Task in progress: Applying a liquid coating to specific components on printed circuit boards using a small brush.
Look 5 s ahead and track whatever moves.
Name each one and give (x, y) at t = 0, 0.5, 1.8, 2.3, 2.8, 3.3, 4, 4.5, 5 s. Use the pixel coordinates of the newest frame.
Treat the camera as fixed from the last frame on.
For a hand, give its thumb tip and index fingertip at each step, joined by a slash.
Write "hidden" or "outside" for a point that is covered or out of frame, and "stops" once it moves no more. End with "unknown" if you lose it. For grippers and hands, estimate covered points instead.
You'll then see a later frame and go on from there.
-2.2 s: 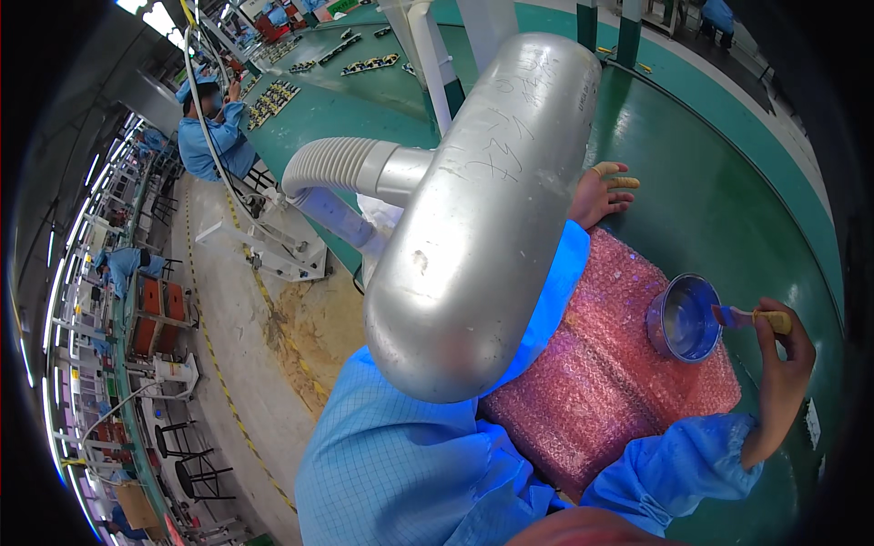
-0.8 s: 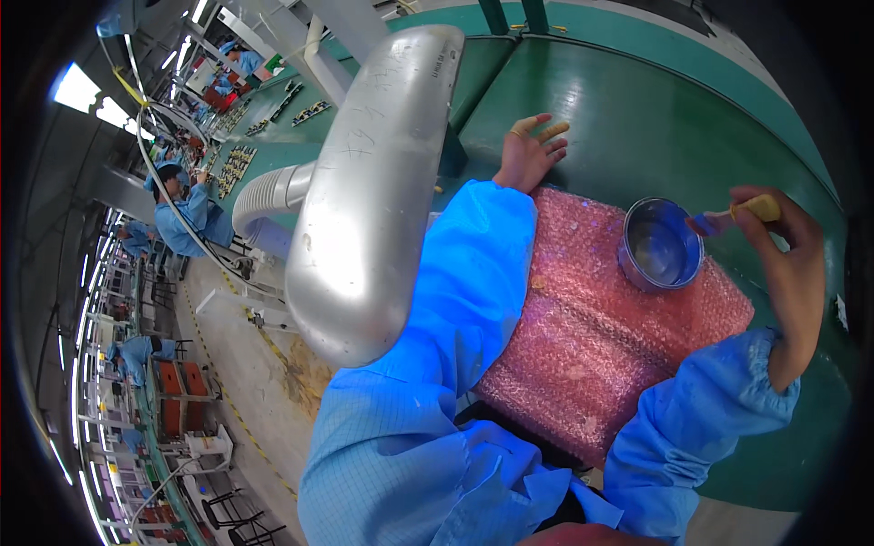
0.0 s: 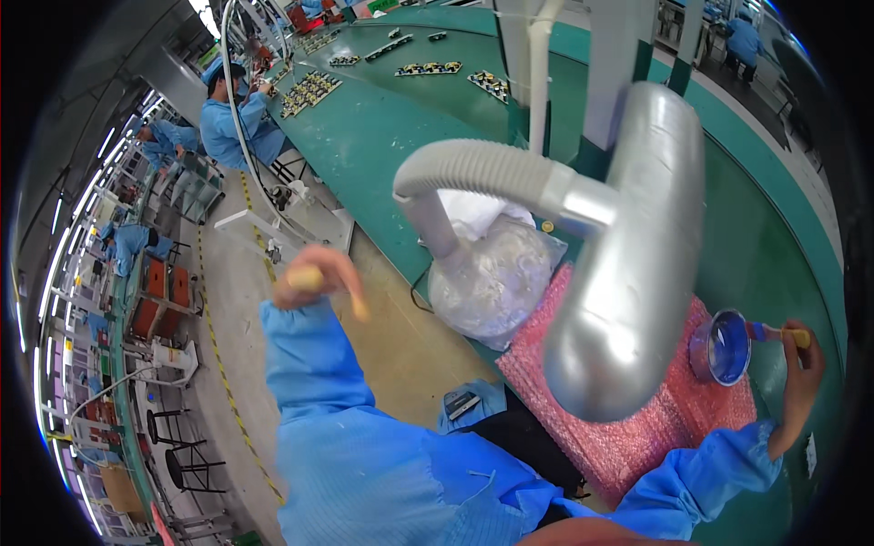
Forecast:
small brush with yellow handle: (778, 334) (779, 338) (780, 390) (779, 412) (771, 423) (773, 382) (770, 306) (783, 311) (786, 322)
long circuit board with white underside: (429, 68) (429, 68) (429, 68) (437, 71) (492, 85) (502, 88) (502, 88) hidden hidden
left hand: (321, 272)/(363, 283) (489, 117)/(487, 102) (490, 83)/(480, 74) (473, 86)/(462, 71) (511, 104)/(517, 101) (429, 112)/(443, 113) (517, 425)/(540, 399) outside outside
right hand: (791, 336)/(792, 324) (793, 341)/(794, 334) (790, 390)/(792, 386) (792, 415)/(794, 414) (784, 429)/(784, 427) (788, 386)/(791, 380) (787, 307)/(784, 294) (802, 312)/(801, 297) (804, 323)/(805, 305)

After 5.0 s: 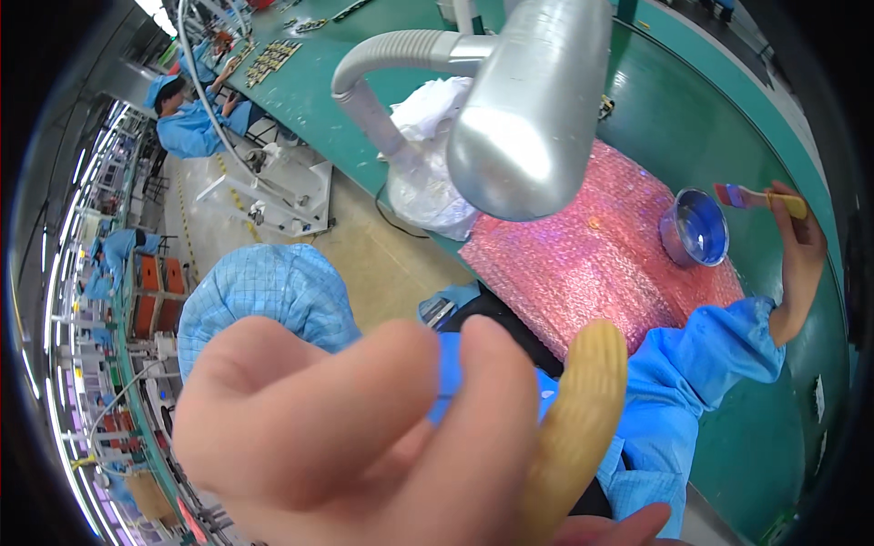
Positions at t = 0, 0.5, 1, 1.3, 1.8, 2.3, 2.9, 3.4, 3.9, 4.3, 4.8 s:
small brush with yellow handle: (759, 199) (770, 212) (763, 206) (757, 207) (724, 207) (737, 210) (756, 206) (744, 208) (758, 214) (783, 156) (732, 117)
long circuit board with white underside: (604, 106) (604, 106) (584, 89) (581, 88) (615, 81) (656, 55) (650, 44) (655, 47) (672, 61) (696, 92) (713, 111)
left hand: (510, 428)/(543, 391) (652, 332)/(696, 316) (601, 108)/(582, 79) (608, 110)/(583, 86) (627, 94)/(606, 70) (624, 30)/(641, 44) (617, 24)/(640, 30) (621, 26)/(644, 33) (614, 20)/(655, 39) (650, 49)/(685, 77) (681, 83)/(710, 103)
right hand: (780, 199)/(778, 183) (789, 212)/(789, 199) (778, 204)/(776, 194) (767, 208)/(767, 199) (727, 207)/(729, 201) (746, 204)/(747, 200) (765, 203)/(766, 202) (754, 196)/(756, 188) (773, 213)/(773, 208) (809, 191)/(809, 176) (765, 137)/(759, 126)

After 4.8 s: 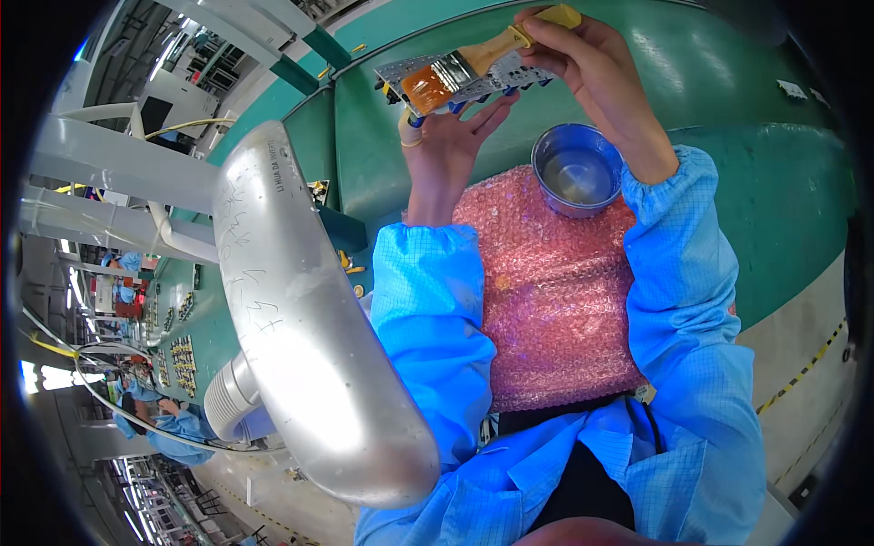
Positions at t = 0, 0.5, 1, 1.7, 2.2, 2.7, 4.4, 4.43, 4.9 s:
small brush with yellow handle: (488, 53) (501, 54) (567, 30) (496, 48) (534, 31) (507, 44) (542, 28) (536, 34) (527, 47)
long circuit board with white underside: (467, 78) (468, 77) (441, 72) (468, 76) (471, 77) (496, 83) (457, 67) (461, 66) (464, 65)
left hand: (414, 98)/(459, 63) (409, 98)/(453, 61) (357, 108)/(413, 63) (412, 93)/(460, 60) (405, 95)/(454, 59) (428, 91)/(489, 68) (389, 93)/(431, 61) (393, 93)/(435, 60) (408, 89)/(450, 63)
right hand: (534, 23)/(516, 20) (536, 27)/(527, 29) (609, 17)/(604, 17) (590, 29)/(564, 19) (571, 15)/(563, 13) (553, 26)/(537, 17) (568, 52)/(556, 31) (564, 50)/(553, 29) (557, 55)/(545, 35)

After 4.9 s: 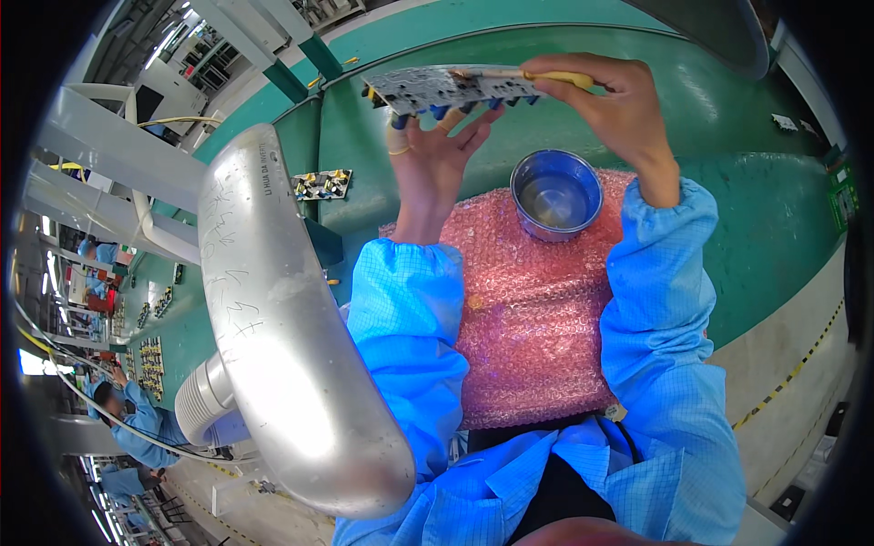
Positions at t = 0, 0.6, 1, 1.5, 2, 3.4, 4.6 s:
small brush with yellow handle: (519, 74) (517, 61) (514, 61) (523, 58) (550, 73) (581, 144) (567, 147)
long circuit board with white underside: (455, 86) (467, 89) (472, 92) (465, 87) (464, 84) (536, 133) (536, 133)
long circuit board with white underside: (318, 186) (318, 186) (318, 186) (318, 186) (318, 186) (346, 170) (378, 168)
left hand: (400, 106)/(442, 83) (412, 105)/(446, 84) (421, 103)/(453, 87) (415, 106)/(446, 88) (372, 110)/(426, 82) (377, 171)/(350, 165) (400, 161)/(372, 160)
right hand: (547, 83)/(537, 63) (545, 85)/(534, 60) (544, 89)/(532, 61) (569, 60)/(554, 38) (582, 55)/(570, 55) (589, 125)/(583, 119) (572, 127)/(566, 119)

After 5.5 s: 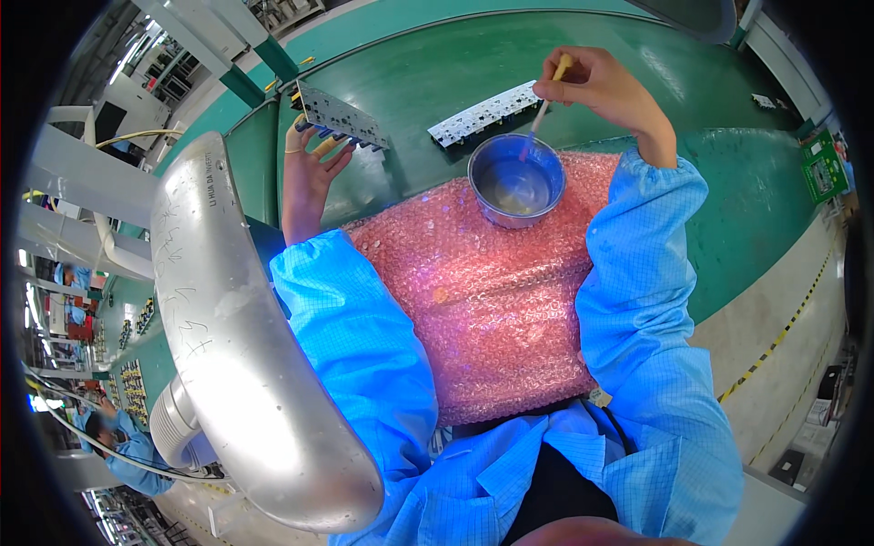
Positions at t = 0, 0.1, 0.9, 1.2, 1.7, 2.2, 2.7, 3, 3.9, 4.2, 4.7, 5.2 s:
small brush with yellow handle: (544, 106) (542, 111) (559, 74) (487, 22) (432, 64) (530, 35) (563, 43) (543, 44) (518, 47) (541, 33) (528, 36) (499, 58)
long circuit board with white underside: (341, 117) (339, 119) (335, 116) (374, 88) (413, 83) (394, 78) (380, 76) (374, 77) (425, 87) (421, 83) (401, 75) (404, 74)
left hand: (298, 124)/(322, 122) (297, 123)/(322, 122) (302, 118)/(327, 119) (315, 109)/(360, 85) (361, 103)/(407, 67) (322, 112)/(374, 62) (297, 118)/(352, 62) (293, 116)/(353, 62) (355, 97)/(414, 71) (355, 96)/(409, 70) (326, 103)/(388, 68) (336, 97)/(389, 73)
right hand: (543, 89)/(545, 83) (539, 88)/(537, 83) (580, 51)/(573, 48) (543, 17)/(523, 6) (490, 36)/(468, 29) (561, 22)/(552, 15) (584, 31)/(578, 26) (573, 31)/(566, 27) (552, 33)/(541, 30) (580, 27)/(569, 20) (560, 45)/(554, 32) (524, 61)/(516, 48)

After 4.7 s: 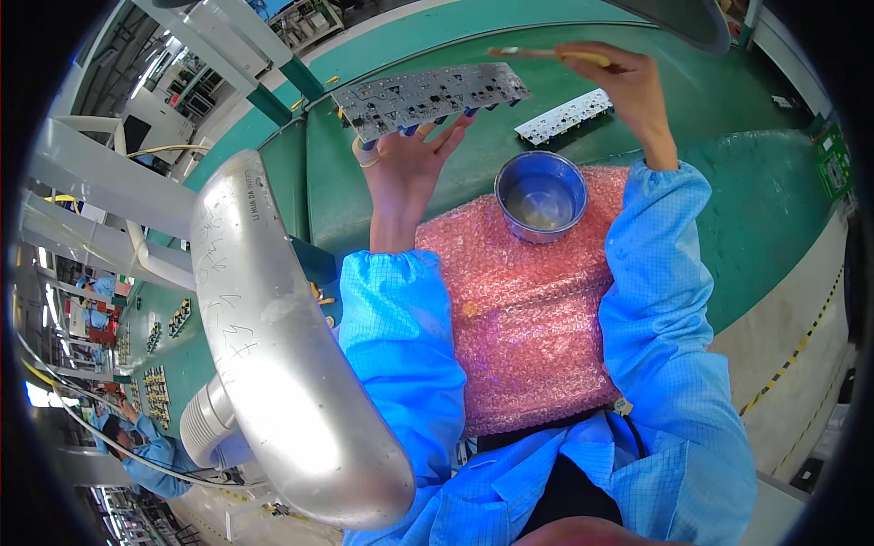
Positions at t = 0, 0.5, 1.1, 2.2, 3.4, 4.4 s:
small brush with yellow handle: (546, 53) (521, 77) (509, 62) (487, 63) (495, 78) (555, 68)
long circuit board with white underside: (429, 96) (432, 94) (433, 96) (452, 102) (429, 106) (418, 98)
left hand: (359, 123)/(416, 89) (368, 117)/(418, 94) (381, 116)/(414, 96) (399, 118)/(430, 98) (394, 119)/(415, 107) (330, 133)/(380, 87)
right hand: (577, 61)/(571, 49) (544, 79)/(536, 66) (524, 81)/(515, 65) (511, 86)/(500, 65) (525, 85)/(510, 68) (580, 50)/(572, 49)

